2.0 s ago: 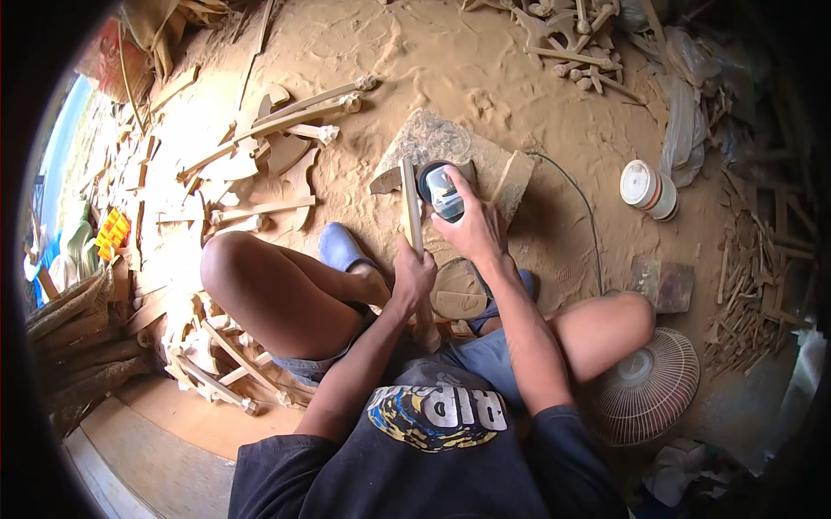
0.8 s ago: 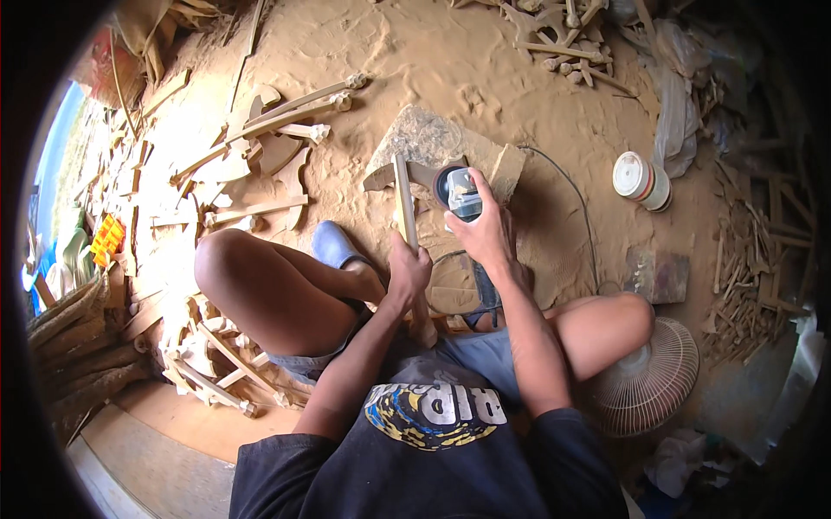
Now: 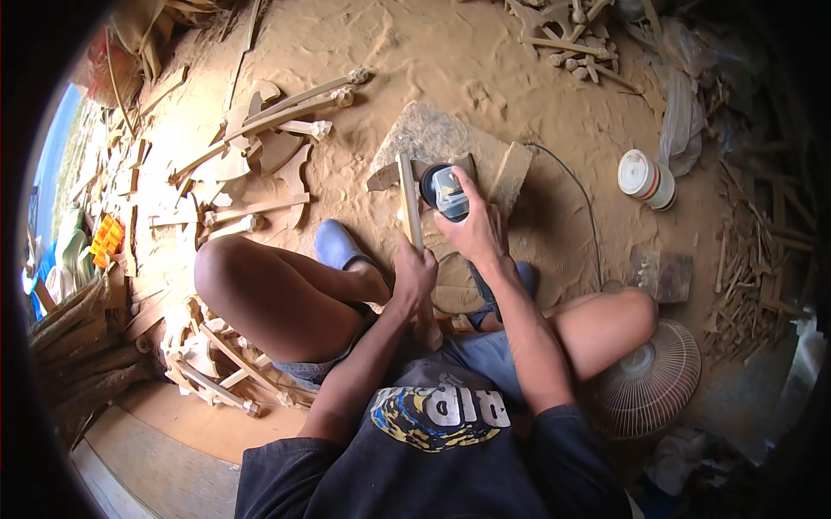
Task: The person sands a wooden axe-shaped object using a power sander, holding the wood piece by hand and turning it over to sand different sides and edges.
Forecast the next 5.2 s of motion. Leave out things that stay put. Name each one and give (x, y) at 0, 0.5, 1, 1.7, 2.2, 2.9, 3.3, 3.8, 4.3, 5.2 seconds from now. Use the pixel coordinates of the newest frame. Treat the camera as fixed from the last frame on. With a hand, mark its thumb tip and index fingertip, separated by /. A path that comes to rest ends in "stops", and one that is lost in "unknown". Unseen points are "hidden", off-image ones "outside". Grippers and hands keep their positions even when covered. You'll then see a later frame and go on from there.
wooden axe with knobbed handle: (410, 214) (411, 212) (409, 218) (457, 161) (472, 168) (461, 182) stops
teal corded disc sander: (464, 227) (481, 247) (571, 239) (654, 258) (638, 258) (522, 249) (512, 248) (510, 246) (518, 248) (525, 242)
left hand: (425, 250)/(412, 242) (427, 246)/(413, 243) (420, 248)/(412, 247) (414, 179)/(433, 157) (437, 199)/(411, 193) (427, 208)/(419, 215) (429, 208)/(421, 212) stops
right hand: (441, 213)/(458, 165) (460, 233)/(479, 189) (556, 212)/(596, 174) (690, 247)/(675, 229) (669, 236)/(653, 228) (503, 241)/(529, 195) (495, 243)/(511, 195) (495, 236)/(507, 194) (505, 239)/(522, 196) (512, 230)/(530, 189)

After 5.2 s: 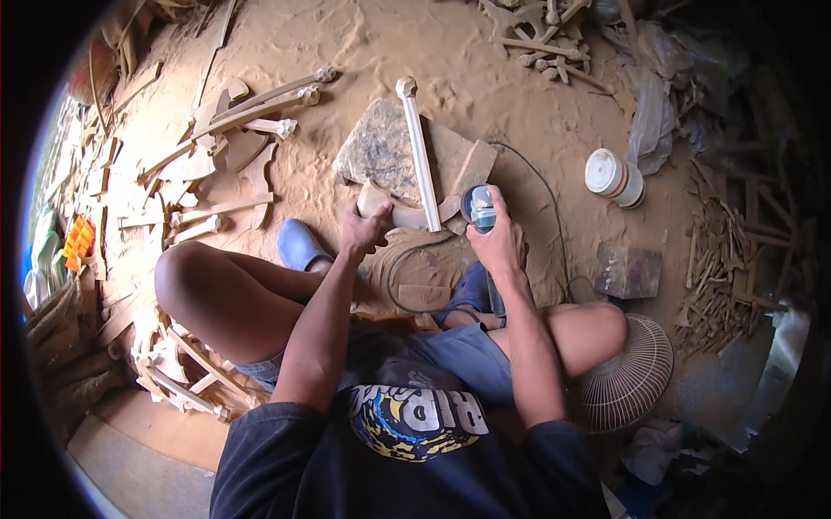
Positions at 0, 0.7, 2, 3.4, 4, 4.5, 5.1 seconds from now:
wooden axe with knobbed handle: (425, 184) (422, 183) (422, 183) (441, 168) stops
teal corded disc sander: (487, 239) (481, 235) (486, 232) (477, 238) (473, 223) (487, 235) (488, 238)
left hand: (390, 203)/(380, 207) (388, 204)/(376, 209) (388, 202)/(377, 207) (394, 188)/(366, 190) (395, 191)/(366, 195) stops
right hand: (473, 228)/(492, 186) (467, 224)/(484, 182) (472, 223)/(492, 184) (460, 227)/(473, 182) (462, 218)/(469, 174) (470, 218)/(491, 182) (470, 215)/(493, 179)

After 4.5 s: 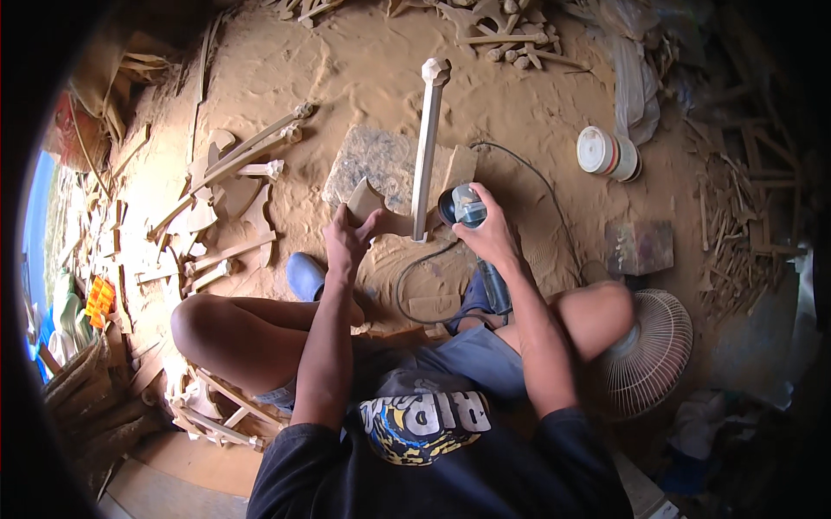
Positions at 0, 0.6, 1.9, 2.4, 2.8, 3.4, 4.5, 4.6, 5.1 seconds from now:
wooden axe with knobbed handle: (422, 182) (425, 182) (416, 199) (414, 199) (415, 200) (412, 201) (411, 203) (406, 201) (405, 177)
teal corded disc sander: (479, 237) (481, 240) (477, 260) (466, 268) (464, 269) (475, 251) (506, 260) (508, 263) (561, 236)
left hand: (381, 213)/(357, 222) (383, 213)/(359, 222) (400, 242)/(402, 236) (398, 243)/(398, 237) (398, 243)/(398, 238) (396, 245)/(396, 237) (392, 244)/(394, 240) (387, 243)/(389, 239) (387, 212)/(394, 199)
right hand: (460, 224)/(474, 185) (459, 221)/(474, 181) (460, 258)/(469, 210) (455, 272)/(455, 226) (453, 273)/(453, 228) (462, 252)/(472, 206) (477, 237)/(488, 201) (480, 239)/(493, 204) (558, 206)/(586, 176)

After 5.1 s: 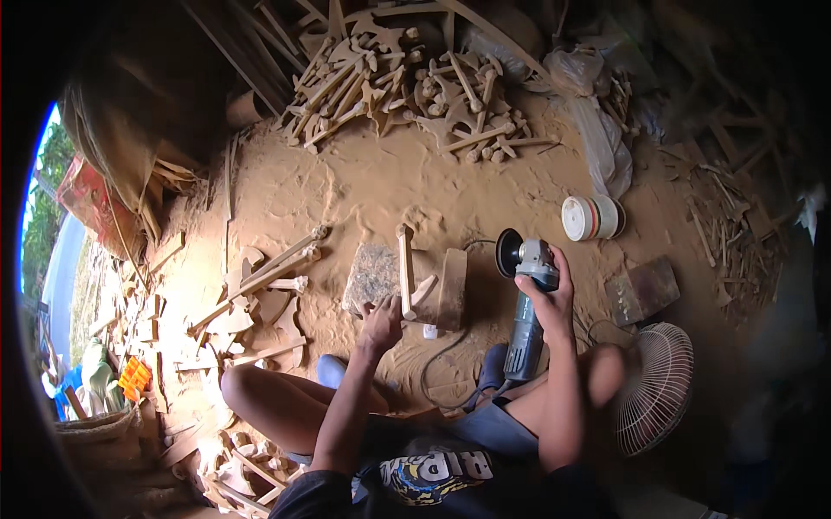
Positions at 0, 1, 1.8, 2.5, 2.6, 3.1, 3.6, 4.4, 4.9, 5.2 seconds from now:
wooden axe with knobbed handle: (406, 283) (419, 322) stops
teal corded disc sander: (531, 305) (469, 304) (435, 301) (446, 302) (441, 302) (443, 302) (473, 305) (449, 299) (468, 312) (485, 327)
left hand: (396, 314)/(400, 303) (399, 285)/(392, 296) stops
right hand: (520, 280)/(544, 248) (449, 305)/(458, 264) (421, 301)/(423, 262) (431, 302)/(436, 263) (425, 300)/(430, 261) (427, 300)/(434, 261) (458, 300)/(470, 260) (423, 295)/(430, 258) (439, 300)/(450, 267) (458, 312)/(472, 284)

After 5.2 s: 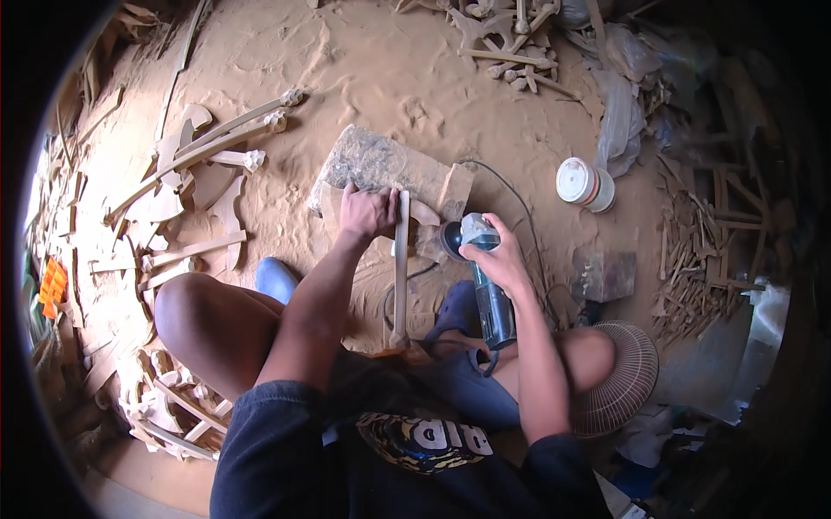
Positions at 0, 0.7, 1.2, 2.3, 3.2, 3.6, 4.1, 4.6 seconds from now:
wooden axe with knobbed handle: (401, 244) (407, 264) (405, 264) (407, 266) (402, 262) (403, 263) (409, 260) (405, 191)
teal corded disc sander: (488, 275) (493, 267) (448, 268) (464, 276) (485, 278) (486, 289) (598, 282) (586, 271)
left hand: (395, 192)/(389, 201) (396, 205)/(381, 217) (394, 214)/(382, 221) (399, 208)/(384, 223) (392, 204)/(379, 225) (395, 207)/(382, 225) (424, 263)/(395, 233) (379, 231)/(385, 215)
right hand: (466, 250)/(483, 218) (476, 265)/(498, 217) (431, 266)/(444, 218) (444, 271)/(471, 227) (465, 256)/(483, 219) (465, 267)/(483, 231) (604, 256)/(629, 228) (609, 244)/(590, 239)

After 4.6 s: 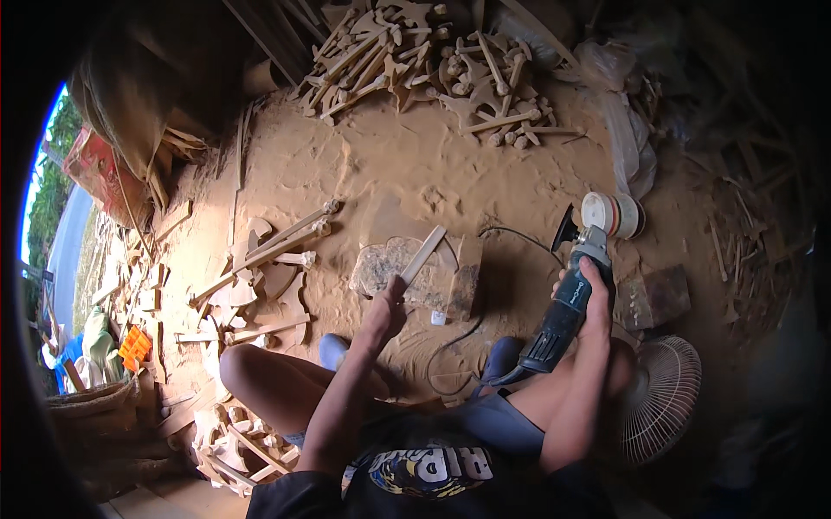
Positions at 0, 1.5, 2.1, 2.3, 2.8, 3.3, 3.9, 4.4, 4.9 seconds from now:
wooden axe with knobbed handle: (414, 266) (422, 294) stops
teal corded disc sander: (574, 292) (472, 327) (469, 326) (477, 320) (487, 313) (468, 321) (482, 312) (491, 309) (487, 301)
left hand: (400, 301)/(403, 287) (422, 277)/(417, 269) stops
right hand: (585, 258)/(573, 261) (460, 330)/(464, 292) (456, 328)/(461, 290) (464, 322)/(471, 284) (471, 311)/(484, 274) (452, 322)/(457, 284) (467, 310)/(478, 274) (474, 302)/(490, 267) (474, 291)/(488, 257)

